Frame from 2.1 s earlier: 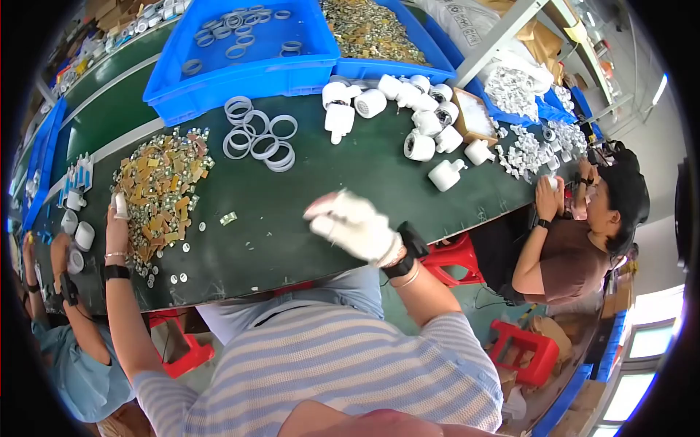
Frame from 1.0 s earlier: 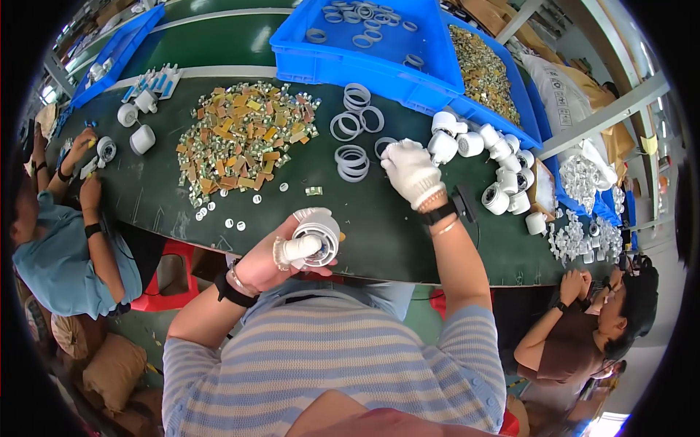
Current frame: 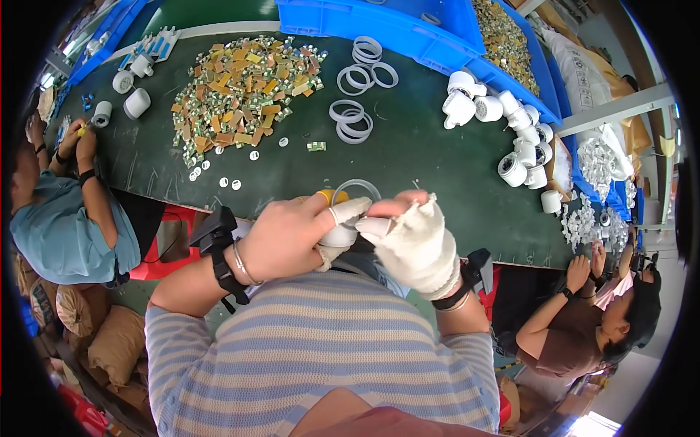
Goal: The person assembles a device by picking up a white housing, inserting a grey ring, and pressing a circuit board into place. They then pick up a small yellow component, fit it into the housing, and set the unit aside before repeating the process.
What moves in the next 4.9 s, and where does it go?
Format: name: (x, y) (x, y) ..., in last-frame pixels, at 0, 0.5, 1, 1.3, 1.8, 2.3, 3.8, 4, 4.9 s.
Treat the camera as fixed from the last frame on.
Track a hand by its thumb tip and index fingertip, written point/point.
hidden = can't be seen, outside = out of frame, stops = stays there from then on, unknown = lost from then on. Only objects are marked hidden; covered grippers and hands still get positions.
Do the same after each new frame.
white camera housing: (339, 231) (331, 206) (343, 183) (344, 186) (342, 191) (345, 216) (369, 219) (370, 217) (357, 209)
small green-yellow circuit board: (316, 146) (316, 146) (316, 146) (316, 146) (316, 146) (316, 146) (355, 218) (357, 223) (342, 224)
left hand: (326, 243)/(364, 202) (316, 229)/(351, 199) (329, 212)/(339, 156) (349, 244)/(331, 157) (349, 239)/(332, 157) (362, 255)/(373, 203) (348, 227)/(355, 211) (348, 233)/(356, 215) (337, 229)/(338, 218)
right hand: (377, 233)/(366, 226) (381, 230)/(380, 207) (372, 223)/(375, 203) (370, 226)/(375, 206) (369, 220)/(379, 193) (347, 218)/(356, 191) (374, 227)/(374, 223) (376, 229)/(376, 224) (355, 228)/(358, 219)

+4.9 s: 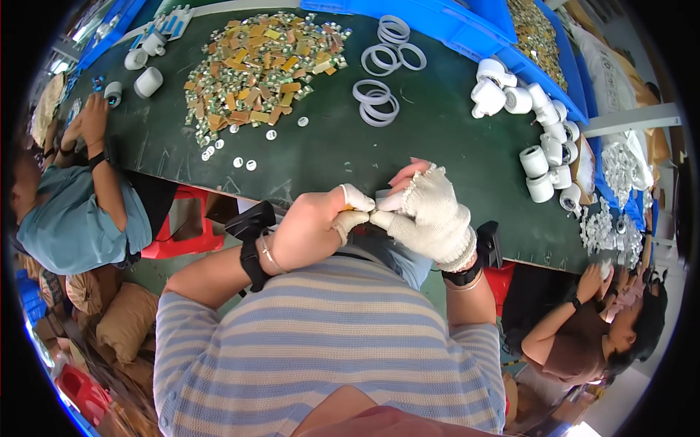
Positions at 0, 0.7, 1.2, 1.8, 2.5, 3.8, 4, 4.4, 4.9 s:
white camera housing: (385, 200) (156, 60) stops
white camera housing: (540, 188) (544, 169) (430, 207) (306, 163) (362, 207) (363, 178) (364, 177) (370, 193) (440, 186)
grey plastic ring: (371, 92) (371, 92) (371, 92) (388, 95) (399, 198) (375, 201) (375, 201) (379, 205) (445, 187)
left hand: (361, 219)/(363, 208) (214, 102)/(193, 66) (362, 213)/(380, 160) (282, 154)/(309, 140) (355, 235)/(380, 190) (365, 233)/(356, 141) (366, 233)/(356, 142) (374, 238)/(382, 170) (326, 120)/(322, 108)
right hand: (380, 219)/(385, 211) (519, 161)/(535, 158) (423, 235)/(438, 184) (389, 119)/(393, 110) (439, 170)/(408, 154) (400, 212)/(394, 194) (398, 212)/(392, 191) (384, 203)/(398, 159) (440, 158)/(447, 156)

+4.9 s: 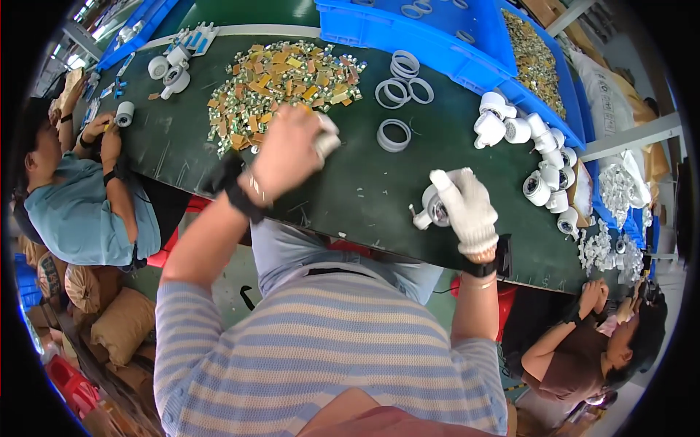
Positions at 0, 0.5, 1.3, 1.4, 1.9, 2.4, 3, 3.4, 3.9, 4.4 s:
white camera housing: (437, 206) (441, 194) (413, 227) (412, 228) (389, 225) (302, 193) (184, 74) stops
white camera housing: hidden hidden (559, 234) (559, 234) (559, 234) (559, 234) (544, 227) (390, 220) (359, 211) (374, 228)
grey plastic ring: (442, 208) (446, 190) hidden hidden hidden hidden hidden hidden hidden hidden
grey plastic ring: (394, 133) (394, 133) (394, 133) (394, 133) (394, 133) (394, 133) (394, 133) (394, 133) (420, 183) (400, 239)
left hand: (333, 145)/(329, 134) (312, 141)/(318, 129) (367, 239)/(374, 221) (366, 243)/(372, 225) (365, 249)/(371, 235) (260, 167)/(258, 149) (330, 197)/(334, 155) (342, 192)/(373, 188) (358, 237)/(359, 184) (343, 249)/(376, 230)
right hand: (438, 180)/(444, 178) (417, 217)/(423, 209) (396, 236)/(400, 232) (394, 235)/(400, 231) (383, 246)/(391, 237) (405, 232)/(411, 209) (535, 220)/(554, 221) (398, 182)/(399, 142) (453, 189)/(441, 153) (424, 208)/(388, 202)

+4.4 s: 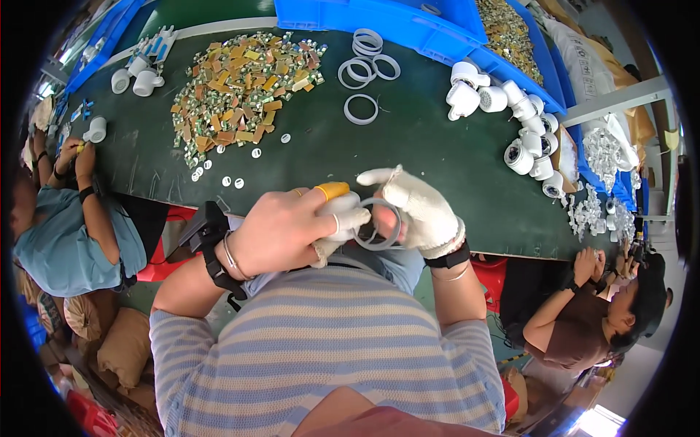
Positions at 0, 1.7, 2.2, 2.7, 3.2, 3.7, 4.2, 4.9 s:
white camera housing: (340, 216) (319, 205) (347, 178) (347, 183) (353, 201) (398, 192) (422, 174) (384, 218)
grey plastic ring: (376, 224) (360, 196) (354, 205) (358, 208) (366, 214) (410, 197) (424, 172) hidden
small green-yellow circuit board: hidden hidden hidden hidden hidden hidden (287, 147) (354, 221)
left hand: (321, 240)/(352, 217) (322, 236)/(341, 195) (351, 236)/(337, 152) (353, 242)/(336, 153) (362, 246)/(361, 174) (319, 195)/(306, 157) (288, 157)/(282, 144) (347, 229)/(352, 211)
right hand: (400, 189)/(361, 186) (375, 215)/(376, 195) (376, 221)/(379, 203) (380, 224)/(384, 201) (368, 213)/(378, 167) (396, 167)/(402, 172) (398, 205)/(403, 191) (372, 228)/(375, 223)

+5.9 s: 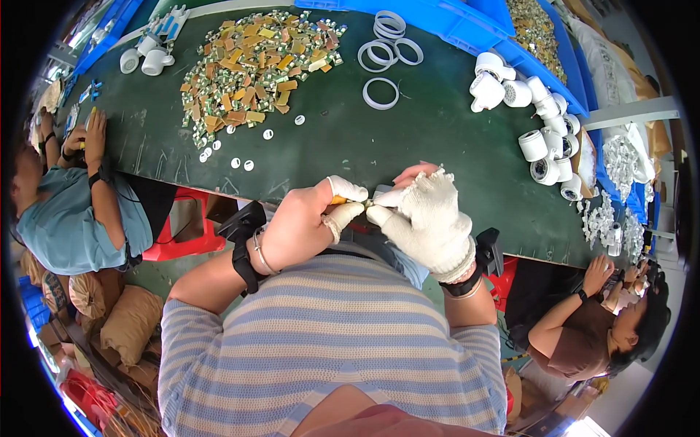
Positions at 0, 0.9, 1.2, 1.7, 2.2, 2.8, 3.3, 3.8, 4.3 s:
white camera housing: (386, 197) (177, 149) (155, 80) (151, 76) stops
white camera housing: (533, 145) (533, 145) (533, 145) (449, 177) (316, 176) (354, 207) (343, 190) (357, 158) (360, 162)
grey plastic ring: (381, 94) (381, 94) (381, 94) (381, 94) (381, 100) (397, 212) (380, 178) (372, 182) (369, 187)
left hand: (356, 213)/(359, 195) (159, 131)/(156, 116) (165, 100)/(157, 78) (364, 218)/(381, 161) (311, 182)/(314, 138) (344, 231)/(372, 193) (329, 220)/(366, 180) (345, 203)/(346, 130) (362, 222)/(345, 128)
right hand: (376, 212)/(383, 202) (402, 198)/(404, 188) (496, 149)/(509, 146) (437, 198)/(472, 164) (385, 120)/(391, 90) (435, 187)/(405, 162) (396, 211)/(406, 180) (393, 199)/(381, 174) (391, 203)/(396, 182)

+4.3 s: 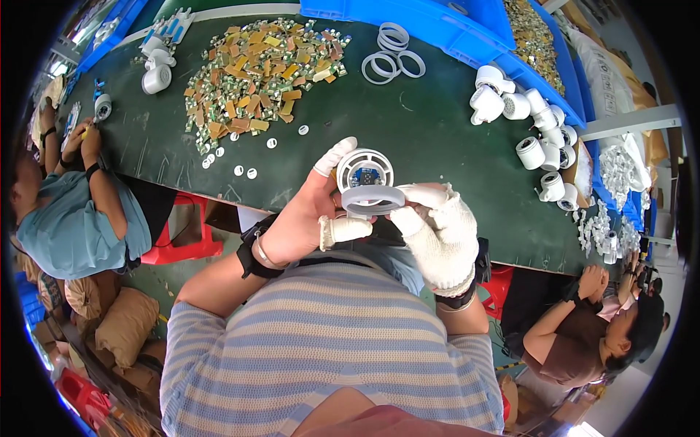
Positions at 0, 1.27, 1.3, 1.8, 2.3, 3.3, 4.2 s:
white camera housing: (364, 175) (357, 209) (358, 208) (438, 179) (444, 170) (413, 216) (408, 218)
grey plastic ring: (373, 200) hidden hidden (442, 178) (449, 165) hidden hidden
small green-yellow circuit board: hidden hidden hidden hidden (342, 164) (377, 217) (377, 225)
left hand: (366, 233)/(349, 141) (376, 253)/(385, 198) (376, 253)/(384, 195) (253, 136)/(255, 126) (327, 158)/(338, 141) (369, 226)/(371, 208) (366, 229)/(371, 214)
right hand: (394, 216)/(400, 195) (351, 220)/(369, 187) (352, 217)/(368, 191) (433, 145)/(445, 139) (419, 188)/(424, 183) (392, 225)/(397, 218) (386, 237)/(391, 226)

